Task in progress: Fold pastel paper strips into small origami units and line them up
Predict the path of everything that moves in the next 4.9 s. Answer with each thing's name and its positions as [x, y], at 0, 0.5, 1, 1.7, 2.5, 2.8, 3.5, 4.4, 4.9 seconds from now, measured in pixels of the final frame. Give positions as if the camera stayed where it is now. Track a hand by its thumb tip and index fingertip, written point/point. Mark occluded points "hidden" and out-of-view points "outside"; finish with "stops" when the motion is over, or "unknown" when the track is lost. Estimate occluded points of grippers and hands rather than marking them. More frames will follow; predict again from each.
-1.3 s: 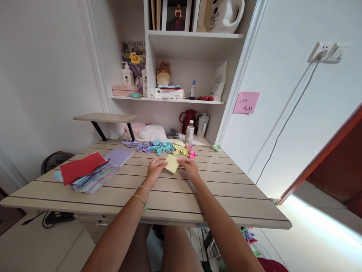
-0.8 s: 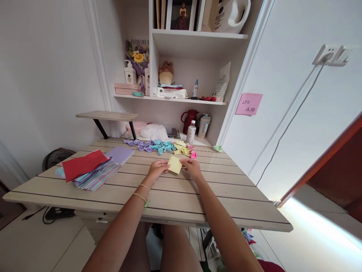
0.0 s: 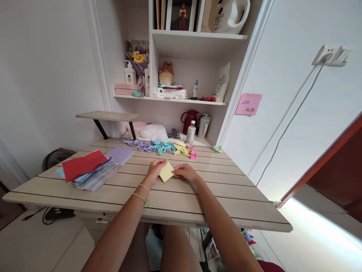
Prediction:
pale yellow folded origami paper: [166, 172] [170, 163] [171, 161] [170, 163] [169, 168] [173, 167] stops
left hand: [168, 162]/[167, 163] [166, 159]/[167, 162] [170, 163]/[170, 164] [167, 161]/[165, 158] [167, 165]/[169, 161] [170, 163]/[173, 163] [171, 167]/[171, 164] [172, 167]/[171, 166] [175, 165]/[175, 164]
right hand: [173, 172]/[175, 173] [176, 166]/[177, 167] [176, 164]/[178, 167] [175, 167]/[175, 160] [171, 175]/[168, 167] [176, 164]/[175, 167] [177, 166]/[176, 166] [180, 161]/[180, 162] [177, 159]/[176, 162]

